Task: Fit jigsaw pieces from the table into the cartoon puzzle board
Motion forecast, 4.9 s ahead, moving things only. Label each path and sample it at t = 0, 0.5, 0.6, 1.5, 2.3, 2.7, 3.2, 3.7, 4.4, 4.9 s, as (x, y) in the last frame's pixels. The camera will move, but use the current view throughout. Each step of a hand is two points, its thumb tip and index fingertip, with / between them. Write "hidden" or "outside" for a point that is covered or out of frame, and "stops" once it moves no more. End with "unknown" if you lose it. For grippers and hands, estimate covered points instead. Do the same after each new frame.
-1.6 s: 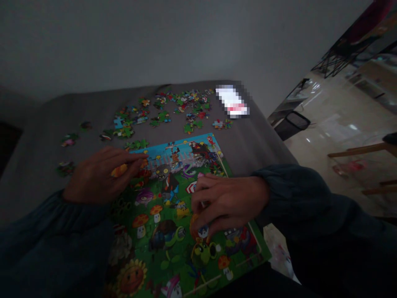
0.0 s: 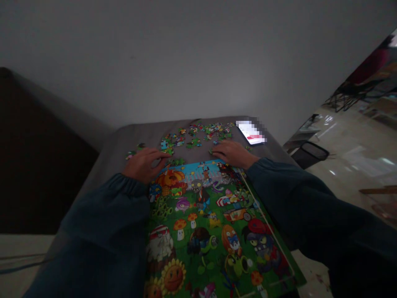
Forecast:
green and yellow jigsaw piece: (212, 152) (219, 204) (220, 204) (219, 209) (220, 214) (216, 213) (217, 215) stops
left hand: (168, 158)/(170, 156) (170, 158)/(170, 157) (176, 165)/(176, 159) (192, 215)/(195, 171) (191, 215)/(195, 173) (190, 213)/(195, 174) (189, 210)/(194, 175) (188, 209)/(194, 174) unknown
right hand: (215, 153)/(213, 151) (227, 200)/(220, 201) (227, 199)/(219, 201) (229, 207)/(227, 210) (230, 215)/(230, 214) (227, 208)/(222, 213) (229, 214)/(223, 215) outside/(261, 297) outside/(244, 288) outside/(244, 282)

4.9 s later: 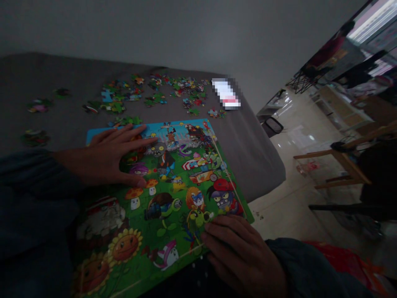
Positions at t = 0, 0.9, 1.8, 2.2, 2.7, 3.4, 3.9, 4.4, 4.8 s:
green jigsaw piece: (193, 111) (193, 111) (193, 111) (193, 111) (163, 173) (157, 164) (163, 152) stops
left hand: (146, 180)/(153, 140) (147, 181)/(153, 140) (145, 185)/(152, 139) (142, 183)/(151, 140) (146, 185)/(153, 141) (143, 187)/(153, 140) (141, 192)/(149, 139) (151, 171)/(149, 139) (150, 160)/(152, 139)
right hand: (212, 257)/(203, 241) (215, 251)/(204, 240) (198, 109)/(195, 104) (196, 113)/(196, 111) (174, 178)/(162, 177) (168, 162)/(157, 163) (168, 156)/(162, 156) (171, 157)/(163, 154) (171, 154)/(163, 153)

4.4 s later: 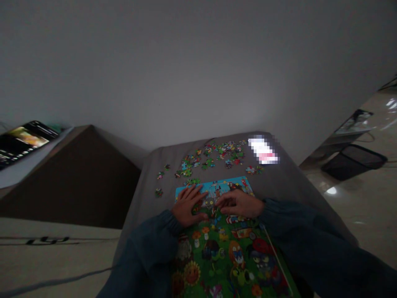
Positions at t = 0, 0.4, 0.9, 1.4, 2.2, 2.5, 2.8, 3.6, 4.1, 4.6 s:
green jigsaw piece: (216, 209) (217, 207) (214, 215) (212, 214) (209, 218) (205, 219) (203, 220) hidden hidden hidden
left hand: (209, 218)/(207, 193) (208, 210)/(209, 193) (209, 211)/(209, 192) (209, 211)/(209, 191) (207, 232)/(210, 211) (204, 232)/(206, 209) (205, 233)/(205, 210) (213, 257)/(218, 235) stops
right hand: (221, 214)/(216, 209) (221, 212)/(216, 206) (221, 220)/(215, 214) (225, 219)/(211, 213) (217, 227)/(208, 221) (214, 225)/(206, 221) (210, 223)/(206, 220) (234, 237)/(229, 227) stops

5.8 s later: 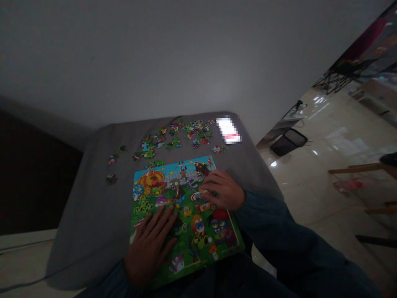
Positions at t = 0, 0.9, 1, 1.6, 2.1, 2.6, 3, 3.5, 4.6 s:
pale blue and red jigsaw piece: (216, 149) (217, 149) (215, 148) (204, 143) (218, 167) (224, 199) (224, 197) (221, 201) hidden
right hand: (202, 195)/(200, 188) (216, 150)/(215, 145) (215, 147)/(214, 144) (200, 142)/(200, 138) (217, 167)/(215, 163) (223, 203)/(223, 202) (226, 201)/(221, 195) (226, 216)/(220, 216) (235, 231)/(227, 227)

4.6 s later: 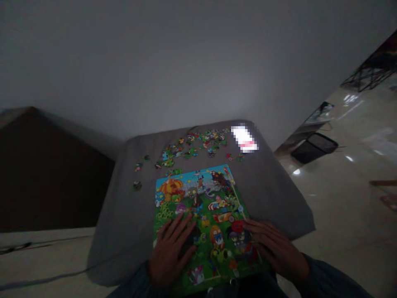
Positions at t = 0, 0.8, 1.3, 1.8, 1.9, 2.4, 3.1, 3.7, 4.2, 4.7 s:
pale blue and red jigsaw piece: hidden hidden hidden hidden (260, 215) (228, 197) (233, 185) (184, 182) stops
right hand: (256, 244)/(247, 240) (257, 242)/(249, 235) (255, 239)/(247, 229) (261, 230)/(257, 226) (257, 220)/(256, 220) (237, 191)/(224, 191) (241, 185)/(231, 174) (180, 187)/(181, 185) (179, 185)/(180, 181) (182, 189)/(180, 180)

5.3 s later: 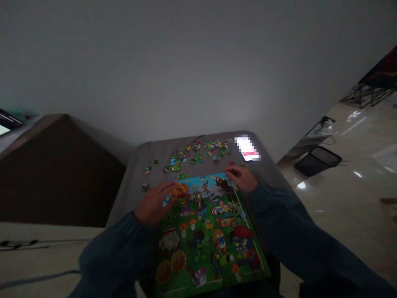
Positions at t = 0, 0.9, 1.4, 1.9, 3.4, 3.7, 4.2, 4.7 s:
dark multicolored jigsaw piece: hidden (168, 165) (146, 163) (168, 169) (210, 176) (209, 177) (207, 181) (207, 181)
left hand: (177, 198)/(180, 185) (170, 163)/(168, 158) (152, 163)/(140, 162) (173, 173)/(167, 170) (211, 180)/(212, 176) (207, 175)/(209, 173) (153, 194)/(157, 187) unknown
right hand: (227, 172)/(223, 173) (232, 172)/(227, 171) (232, 174)/(227, 173) (229, 173)/(225, 173) (227, 176)/(223, 175) (223, 183)/(217, 176) (214, 193)/(209, 184) (214, 190)/(208, 184)

